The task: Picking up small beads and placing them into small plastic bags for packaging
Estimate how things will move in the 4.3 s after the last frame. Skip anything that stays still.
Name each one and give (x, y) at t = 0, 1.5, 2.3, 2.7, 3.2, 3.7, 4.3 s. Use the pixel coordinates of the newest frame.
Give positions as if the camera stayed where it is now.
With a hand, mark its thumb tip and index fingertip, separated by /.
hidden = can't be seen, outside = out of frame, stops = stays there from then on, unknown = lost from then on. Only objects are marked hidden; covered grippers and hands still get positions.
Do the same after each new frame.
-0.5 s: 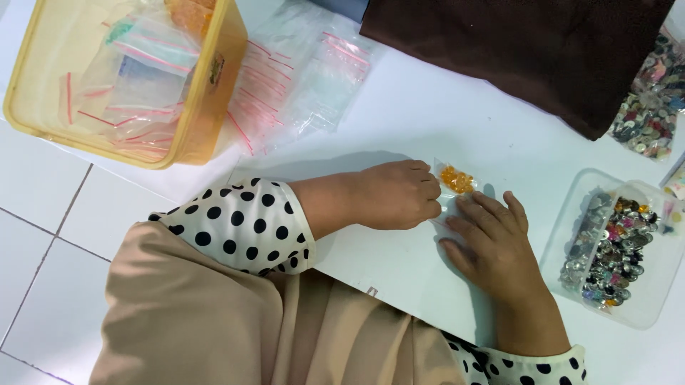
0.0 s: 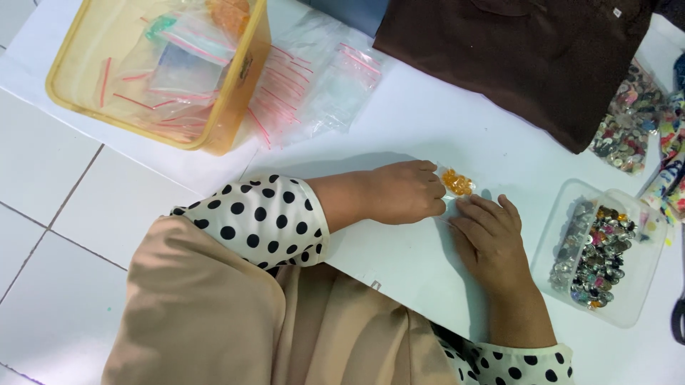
small plastic bag of orange beads: (457, 183) (205, 20) (205, 20) hidden hidden hidden hidden
left hand: (430, 203)/(426, 204) (285, 218)/(290, 196) (458, 313)/(513, 296) (499, 325)/(533, 301) (523, 281)/(554, 251) (511, 282)/(528, 264) (491, 278)/(518, 264)
right hand: (454, 225)/(451, 219) (305, 198)/(299, 180) (457, 276)/(455, 255) (469, 261)/(465, 246) (513, 271)/(505, 257) (616, 237)/(616, 210) (603, 242)/(604, 211)

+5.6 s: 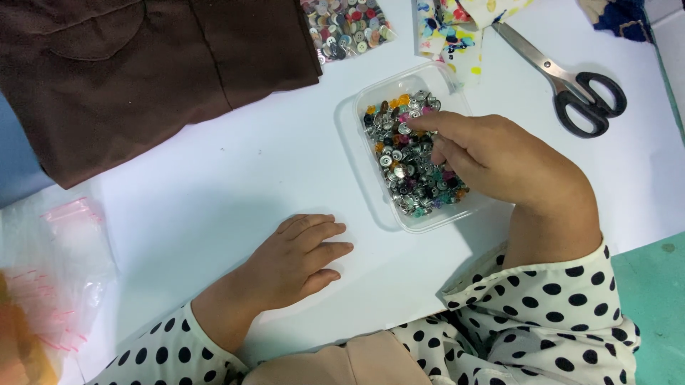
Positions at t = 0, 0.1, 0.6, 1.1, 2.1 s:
right hand: (459, 148)/(410, 122) (453, 151)/(411, 131) (452, 170)/(412, 153) (432, 181)/(403, 182) (465, 127)/(433, 132)

